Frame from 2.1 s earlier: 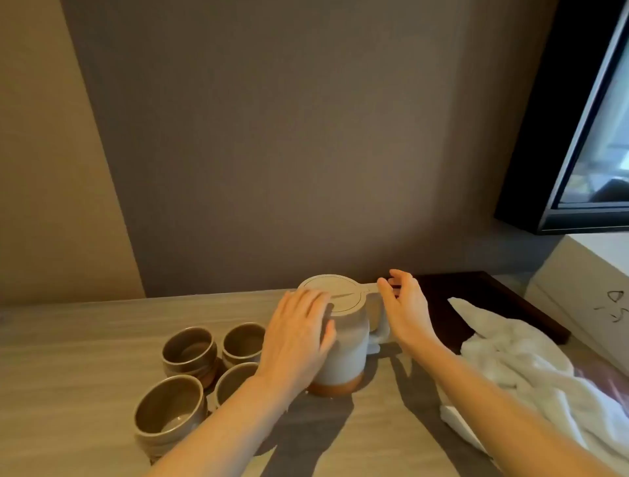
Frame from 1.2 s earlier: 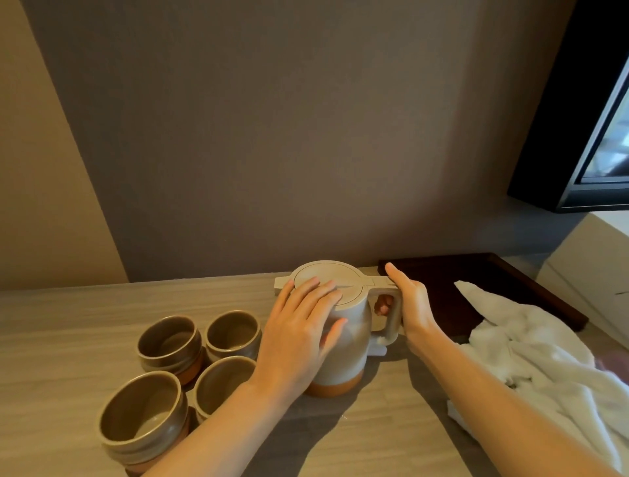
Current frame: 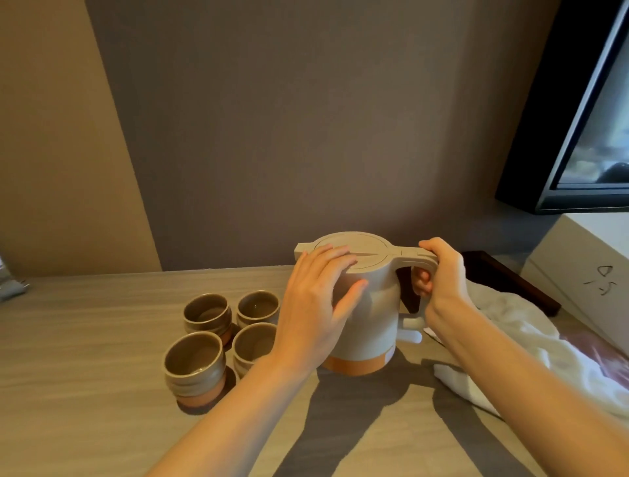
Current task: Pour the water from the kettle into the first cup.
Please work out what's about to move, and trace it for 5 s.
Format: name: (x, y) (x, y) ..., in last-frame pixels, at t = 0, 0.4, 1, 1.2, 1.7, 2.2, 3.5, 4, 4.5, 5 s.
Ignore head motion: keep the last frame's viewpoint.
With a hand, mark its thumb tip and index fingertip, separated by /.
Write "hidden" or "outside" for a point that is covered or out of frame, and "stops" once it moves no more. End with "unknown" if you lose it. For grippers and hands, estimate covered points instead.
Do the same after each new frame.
beige kettle with orange base: (359, 305) (355, 349) (359, 363) (366, 362) (370, 364) (367, 371) (365, 392) (366, 393) (364, 391) (361, 390)
ceramic cup with orange base: (254, 350) (254, 350) (261, 355) (263, 353) (268, 359) (256, 338) (257, 355) (257, 357) (256, 363) (257, 366)
left hand: (362, 279)/(356, 252) (272, 339)/(256, 306) (289, 369)/(235, 340) (294, 362)/(234, 337) (302, 369)/(243, 341) (292, 355)/(230, 310) (290, 389)/(249, 314) (293, 389)/(249, 318) (296, 391)/(247, 327) (294, 392)/(242, 332)
right hand: (420, 244)/(417, 263) (424, 271)/(420, 290) (425, 273)/(420, 294) (430, 275)/(425, 296) (435, 272)/(427, 294) (434, 264)/(430, 287) (399, 265)/(397, 284) (397, 265)/(396, 287) (391, 264)/(390, 286) (386, 264)/(385, 283)

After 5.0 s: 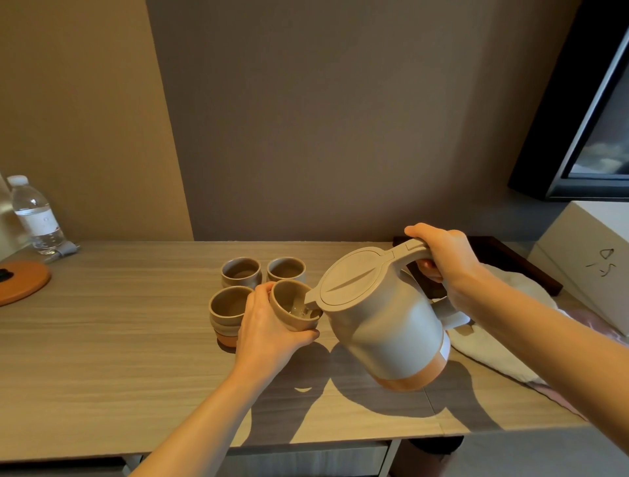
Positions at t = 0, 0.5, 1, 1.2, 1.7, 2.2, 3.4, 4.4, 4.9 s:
beige kettle with orange base: (383, 320) (383, 319) (383, 316) (383, 317) (383, 317) (383, 317) (374, 316) (382, 306) (383, 305)
left hand: (323, 331)/(280, 282) (325, 333)/(278, 288) (326, 332)/(275, 290) (327, 332)/(276, 291) (327, 335)/(278, 293) (328, 335)/(279, 295) (329, 328)/(283, 290) (321, 319)/(274, 292) (319, 316)/(270, 290)
right hand: (407, 227)/(404, 243) (402, 226)/(402, 246) (401, 224)/(403, 246) (401, 223)/(404, 246) (398, 224)/(401, 245) (397, 225)/(397, 245) (406, 236)/(402, 253) (433, 238)/(427, 252) (433, 240)/(429, 254)

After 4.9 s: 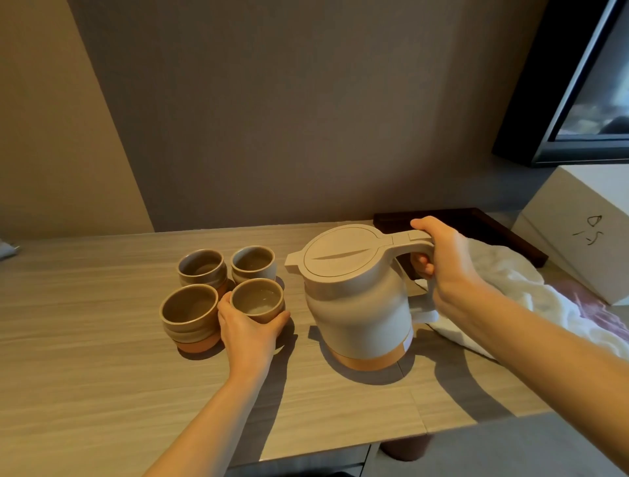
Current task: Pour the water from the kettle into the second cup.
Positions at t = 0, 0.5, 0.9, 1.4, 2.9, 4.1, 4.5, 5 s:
beige kettle with orange base: (357, 299) (358, 301) (360, 309) (367, 305) (348, 263) (343, 271) (355, 302) (375, 326)
ceramic cup with orange base: (258, 307) (247, 312) stops
ceramic cup with orange base: (254, 265) (254, 265) (254, 265) (254, 265) (261, 260) (227, 228) (239, 286) (258, 313)
left hand: (290, 312)/(233, 287) (281, 323)/(223, 282) (327, 273)/(321, 218) (357, 282)/(360, 253) (278, 269)/(240, 244) (250, 213)/(194, 177) (273, 294)/(216, 238) (297, 327)/(248, 275)
right hand: (411, 221)/(407, 238) (424, 218)/(416, 236) (430, 230)/(420, 248) (433, 230)/(425, 248) (403, 206)/(396, 217) (416, 194)/(407, 214) (437, 203)/(430, 233) (430, 211)/(426, 243)

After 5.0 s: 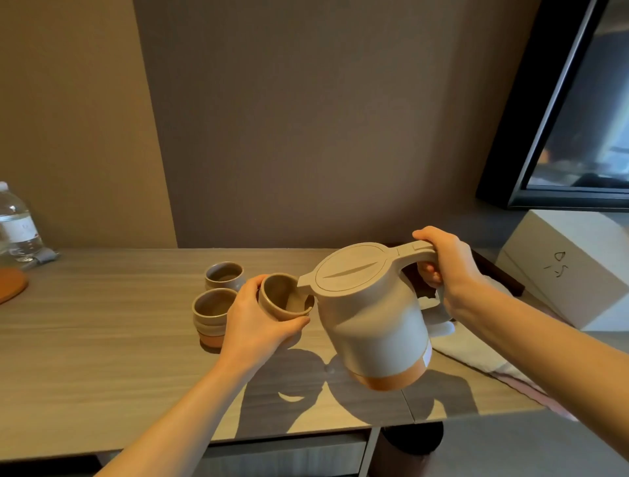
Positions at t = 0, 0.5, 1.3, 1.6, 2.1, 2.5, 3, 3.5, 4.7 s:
ceramic cup with orange base: (283, 300) (279, 302) (283, 307) (284, 307) (280, 317) (281, 325) (284, 335) (284, 334) (280, 308)
left hand: (311, 317)/(275, 274) (304, 325)/(276, 275) (313, 330)/(282, 283) (314, 330)/(282, 283) (312, 335)/(276, 290) (314, 341)/(273, 294) (316, 348)/(271, 305) (316, 349)/(273, 307) (312, 315)/(265, 281)
right hand: (415, 230)/(411, 254) (396, 236)/(393, 254) (386, 227)/(388, 246) (384, 226)/(387, 246) (380, 225)/(384, 246) (375, 226)/(380, 246) (374, 227)/(378, 249) (375, 229)/(385, 250) (407, 224)/(406, 245)

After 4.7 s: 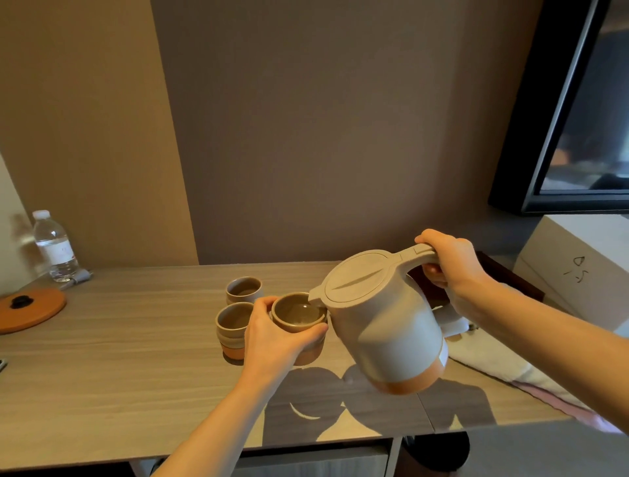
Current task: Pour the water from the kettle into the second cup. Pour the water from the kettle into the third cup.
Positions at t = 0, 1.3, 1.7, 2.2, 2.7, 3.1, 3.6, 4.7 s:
beige kettle with orange base: (383, 324) (370, 293) (369, 299) (370, 300) (369, 312) (365, 325) (363, 333) (363, 327)
ceramic cup with orange base: (299, 320) (302, 269) (309, 284) (305, 286) (296, 289) stops
ceramic cup with orange base: (233, 329) (233, 329) (233, 329) (233, 329) (233, 329) (233, 329) (240, 329) (221, 309)
left hand: (329, 326)/(284, 295) (316, 271)/(291, 254) (320, 293)/(300, 275) (310, 300)/(298, 278) (269, 272)/(265, 256) (249, 323)/(221, 296) (263, 342)/(230, 315) (247, 316)/(208, 291)
right hand: (416, 237)/(416, 256) (415, 239)/(409, 251) (413, 245)/(409, 259) (414, 246)/(410, 258) (415, 251)/(411, 264) (414, 260)/(410, 274) (410, 266)/(407, 279) (414, 258)/(408, 272)

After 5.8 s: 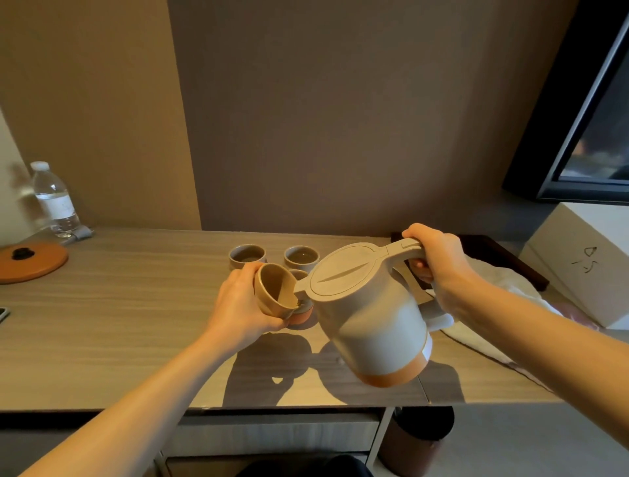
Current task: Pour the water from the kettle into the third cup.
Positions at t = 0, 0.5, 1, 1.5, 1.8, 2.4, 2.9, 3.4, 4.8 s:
beige kettle with orange base: (370, 316) (369, 318) (374, 314) (378, 307) (380, 304) (382, 299) (380, 296) (380, 291) (377, 285)
ceramic cup with orange base: (274, 293) (280, 299) (284, 304) (289, 301) (290, 302) (293, 299) (290, 299) stops
left hand: (293, 326)/(270, 266) (298, 329)/(278, 273) (307, 336)/(281, 280) (314, 330)/(286, 277) (317, 330)/(288, 277) (319, 328)/(288, 275) (319, 328)/(285, 277) (319, 328)/(288, 277) (314, 329)/(280, 279)
right hand: (403, 231)/(401, 249) (392, 232)/(392, 251) (386, 226)/(393, 245) (385, 219)/(399, 234) (383, 216)/(396, 233) (378, 205)/(392, 226) (370, 196)/(385, 223) (365, 188)/(381, 218) (358, 183)/(375, 213)

